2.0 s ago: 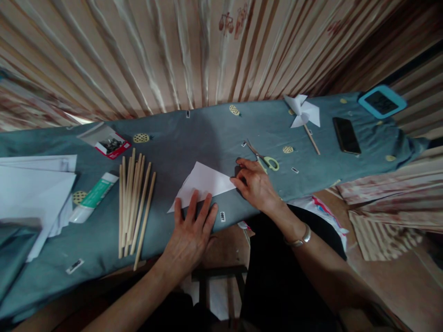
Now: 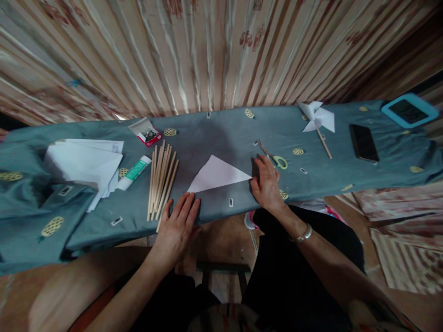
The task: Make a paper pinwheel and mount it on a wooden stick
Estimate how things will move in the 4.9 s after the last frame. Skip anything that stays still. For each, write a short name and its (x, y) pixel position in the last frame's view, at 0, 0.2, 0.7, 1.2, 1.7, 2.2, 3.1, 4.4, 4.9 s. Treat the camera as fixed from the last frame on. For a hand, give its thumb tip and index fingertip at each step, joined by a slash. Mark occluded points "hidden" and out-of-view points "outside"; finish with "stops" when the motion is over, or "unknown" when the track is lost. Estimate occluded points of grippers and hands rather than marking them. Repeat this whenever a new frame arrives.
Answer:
white creased paper square: (217, 174) (217, 174) (216, 175) (230, 169) (210, 161) (205, 173) (197, 177) (197, 186) (197, 186)
green-handled scissors: (271, 157) (271, 157) (271, 157) (271, 157) (271, 157) (270, 156) (239, 165) (234, 187) (234, 187)
left hand: (196, 222)/(199, 201) (194, 222)/(196, 202) (192, 222)/(197, 201) (193, 222)/(197, 200) (211, 162)/(205, 156) (205, 165)/(204, 167) (200, 164)/(199, 166) (204, 172)/(202, 176) (205, 171)/(203, 176)
right hand: (254, 180)/(254, 160) (259, 176)/(256, 157) (227, 175)/(230, 157) (242, 177)/(246, 174) (232, 171)/(232, 172) (273, 165)/(275, 161) (240, 172)/(236, 169) (234, 198)/(222, 190) (232, 200)/(222, 191)

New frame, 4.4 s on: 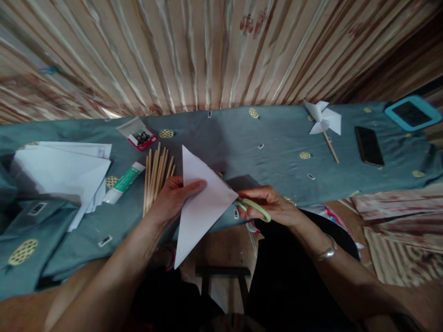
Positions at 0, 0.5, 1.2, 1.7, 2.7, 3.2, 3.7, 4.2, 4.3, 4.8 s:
white creased paper square: (200, 200) (200, 200) (203, 205) (205, 209) (208, 215) (210, 219) (210, 219) (212, 221) (212, 221) (204, 204)
green-handled scissors: (245, 203) (244, 202) (244, 204) (245, 206) (248, 210) (250, 214) (252, 216) (254, 220) (254, 220) (254, 176)
left hand: (209, 184)/(206, 187) (210, 184)/(207, 187) (214, 189)/(209, 192) (217, 192)/(213, 196) (221, 197)/(219, 200) (224, 201)/(222, 204) (225, 199)/(222, 203) (227, 202)/(225, 206) (227, 202)/(225, 205) (213, 187)/(208, 189)
right hand: (245, 216)/(229, 203) (243, 218)/(229, 204) (238, 220)/(227, 206) (237, 221)/(227, 206) (234, 221)/(224, 201) (233, 215)/(223, 202) (233, 214)/(221, 204) (232, 214)/(221, 203) (232, 213)/(221, 203) (249, 188)/(251, 173)

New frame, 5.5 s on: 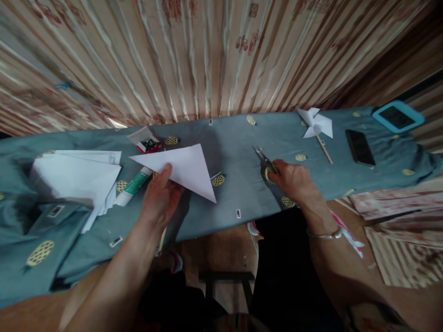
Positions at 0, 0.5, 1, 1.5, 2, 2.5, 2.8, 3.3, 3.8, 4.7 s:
white creased paper square: (183, 167) (171, 162) (175, 162) (208, 184) (217, 185) (224, 185) (225, 186) (220, 179) (226, 174) (233, 182)
green-handled scissors: (267, 164) (264, 162) (283, 164) stops
thin white paper sliver: (216, 175) (216, 175) (233, 167) (283, 149) stops
left hand: (172, 163)/(173, 160) (157, 158)/(159, 156) (160, 158)/(162, 157) (197, 173)/(200, 172) (212, 178)/(213, 180) (219, 183)/(215, 180) (219, 183)/(214, 176) (210, 181)/(210, 173) (209, 180)/(202, 162) (217, 201)/(225, 197)
right hand: (270, 173)/(275, 168) (262, 164)/(262, 165) (247, 165)/(241, 164) (226, 202)/(213, 187) (240, 175)/(234, 173) (249, 164)/(242, 165) (270, 164)/(264, 157) (233, 190)/(224, 180) (232, 178)/(229, 174) (242, 181)/(246, 157)

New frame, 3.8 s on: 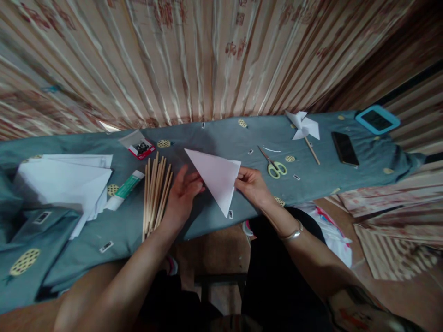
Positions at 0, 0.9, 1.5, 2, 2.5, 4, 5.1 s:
white creased paper square: (218, 176) (224, 184) (212, 190) (212, 193) (211, 190) (209, 185) (209, 184)
left hand: (202, 183)/(195, 165) (209, 203)/(217, 199) (199, 207)/(207, 207) (201, 206)/(204, 204) (197, 203)/(197, 192) (223, 221)/(219, 195) (223, 222)/(218, 195)
right hand: (224, 180)/(221, 177) (234, 183)/(237, 160) (226, 217)/(218, 202) (230, 196)/(229, 201) (227, 186)/(229, 193) (223, 181)/(227, 186) (223, 180)/(227, 186)

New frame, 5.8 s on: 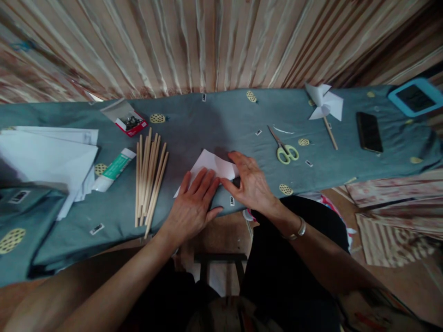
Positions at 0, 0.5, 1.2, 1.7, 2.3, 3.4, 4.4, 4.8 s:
white creased paper square: (208, 167) (209, 167) (213, 169) (212, 168) (209, 173) (209, 172) (209, 155) (202, 146)
left hand: (224, 208)/(218, 180) (224, 209)/(218, 179) (222, 208)/(217, 179) (223, 208)/(217, 179) (215, 216)/(210, 188) (192, 185)/(186, 163) (200, 166)/(196, 159) (191, 156)/(186, 146)
right hand: (223, 178)/(226, 155) (220, 181)/(230, 151) (254, 172)/(254, 149) (224, 179)/(223, 160) (224, 180)/(223, 160) (222, 177)/(223, 151) (237, 154)/(234, 155) (273, 145)/(264, 140)

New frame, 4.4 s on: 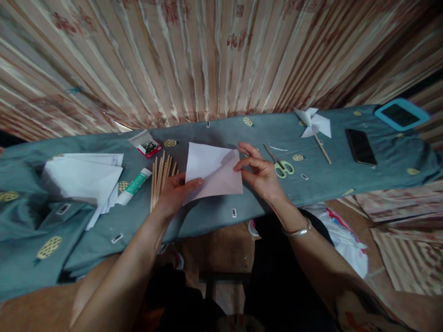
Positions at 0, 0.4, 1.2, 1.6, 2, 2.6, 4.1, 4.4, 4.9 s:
white creased paper square: (214, 172) (208, 164) (183, 150) (181, 149) (186, 152) (188, 153) (192, 156) stops
green-handled scissors: (279, 164) (276, 159) (237, 179) (230, 191) stops
left hand: (207, 181)/(203, 176) (199, 173)/(194, 165) (173, 159)/(166, 148) (174, 161)/(167, 153) (178, 163)/(173, 158) (180, 165)/(175, 156) (181, 166)/(177, 157) stops
right hand: (237, 170)/(235, 172) (269, 161)/(261, 158) (238, 190)/(234, 179) (232, 204)/(220, 191) (231, 205)/(219, 192) stops

